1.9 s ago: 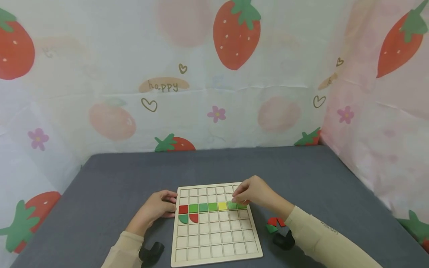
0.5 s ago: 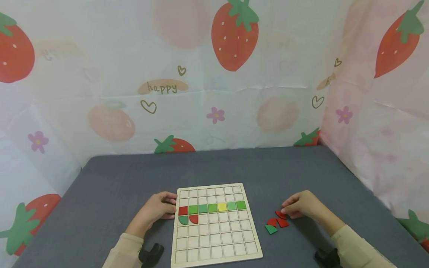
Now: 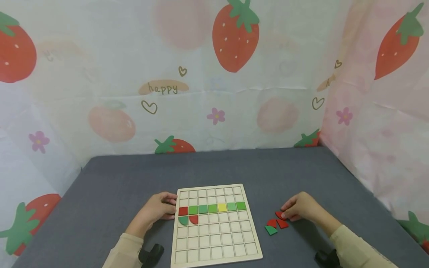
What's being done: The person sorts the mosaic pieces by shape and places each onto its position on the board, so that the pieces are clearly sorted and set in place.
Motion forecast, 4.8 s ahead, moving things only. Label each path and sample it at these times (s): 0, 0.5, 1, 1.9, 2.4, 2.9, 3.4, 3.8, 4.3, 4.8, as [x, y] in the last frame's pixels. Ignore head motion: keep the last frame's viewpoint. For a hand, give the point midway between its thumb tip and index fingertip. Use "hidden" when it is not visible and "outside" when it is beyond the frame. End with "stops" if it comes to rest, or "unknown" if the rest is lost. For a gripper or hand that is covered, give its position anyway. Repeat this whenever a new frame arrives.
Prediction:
red quarter-circle mosaic piece: [280, 215] [280, 215] [264, 208] [219, 210] [207, 217] [204, 218] stops
right hand: [275, 209] [276, 210] [259, 202] [219, 203] [207, 208] [204, 210] [205, 210] [210, 203] [238, 198] [256, 201]

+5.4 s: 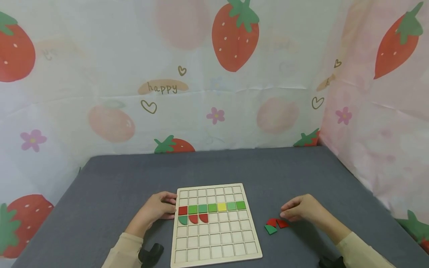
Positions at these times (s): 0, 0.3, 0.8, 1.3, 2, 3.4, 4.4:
red quarter-circle mosaic piece: [282, 223] [282, 223] [282, 224] [282, 224] [274, 214] [230, 208] [213, 216]
right hand: [274, 208] [277, 212] [276, 216] [277, 219] [268, 208] [226, 202] [212, 207]

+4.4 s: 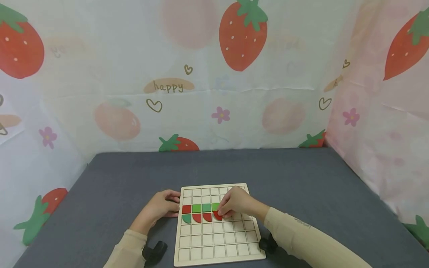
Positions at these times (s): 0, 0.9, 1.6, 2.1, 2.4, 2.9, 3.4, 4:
right hand: [216, 207] [217, 209] [246, 200] [264, 207] [273, 212] [271, 218] [265, 215] [263, 217]

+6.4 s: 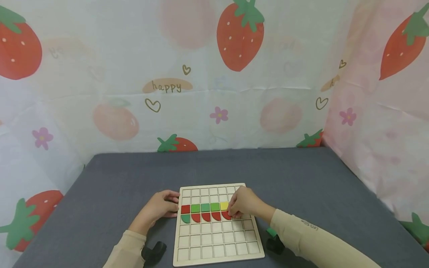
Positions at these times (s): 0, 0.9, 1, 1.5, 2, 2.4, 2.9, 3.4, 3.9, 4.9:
green quarter-circle mosaic piece: [271, 232] [271, 232] [271, 232] [272, 232] [269, 232] [268, 232] [267, 232] [266, 232] [263, 229] hidden
right hand: [225, 208] [255, 208] [259, 211] [270, 226] [264, 222] [264, 224] [261, 226] [260, 226] [258, 220] unknown

